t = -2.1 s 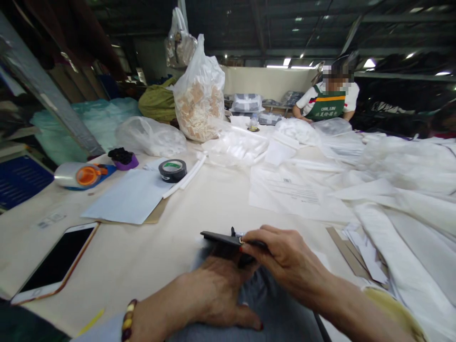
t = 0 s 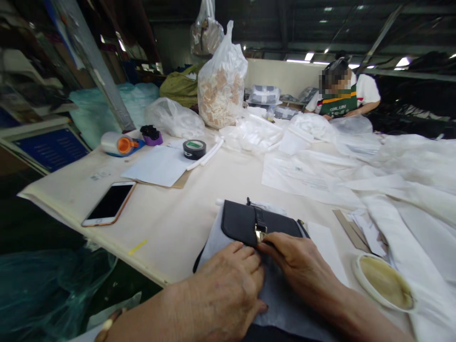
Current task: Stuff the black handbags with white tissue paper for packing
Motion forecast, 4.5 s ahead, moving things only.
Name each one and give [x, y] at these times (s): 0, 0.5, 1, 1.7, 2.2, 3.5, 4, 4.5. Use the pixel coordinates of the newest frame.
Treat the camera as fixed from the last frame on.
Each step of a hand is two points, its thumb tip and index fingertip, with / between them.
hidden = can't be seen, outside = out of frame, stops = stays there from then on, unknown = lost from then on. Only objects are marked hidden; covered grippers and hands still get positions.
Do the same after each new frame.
black handbag with gold clasp: [260, 266] [260, 257] [259, 248] [273, 281] [273, 295] [262, 281] [263, 265] [269, 270]
white tissue paper sheet: [267, 290] [245, 266] [229, 249] [281, 292] [281, 296] [245, 284] [248, 281] [246, 278]

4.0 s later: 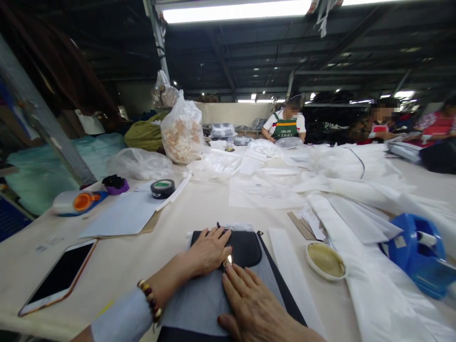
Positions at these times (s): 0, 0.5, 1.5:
black handbag with gold clasp: [224, 280] [226, 281] [229, 271]
white tissue paper sheet: [210, 299] [207, 296] [212, 290]
left hand: [230, 250]/[232, 241] [181, 242]/[181, 249] [233, 235]/[234, 236]
right hand: [218, 324]/[221, 278] [221, 321]/[221, 278] [221, 306]/[219, 279]

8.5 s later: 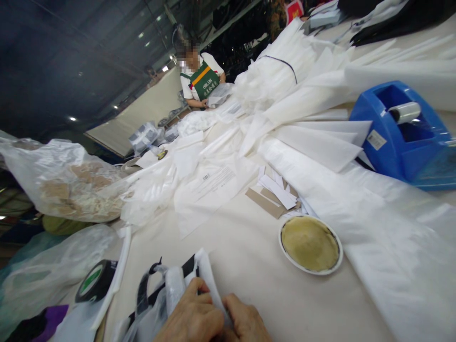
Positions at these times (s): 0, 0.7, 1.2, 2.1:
black handbag with gold clasp: [167, 309] [169, 336] [169, 330] [163, 335]
long white wrapping strip: [210, 285] [209, 287] [208, 274] [205, 273]
left hand: [218, 311]/[211, 336] [220, 336]/outside [218, 318]/[228, 320] [237, 326]/[236, 312]
right hand: [224, 332]/[219, 321] [231, 337]/[222, 339] [228, 305]/[210, 286] [209, 270]/[207, 269]

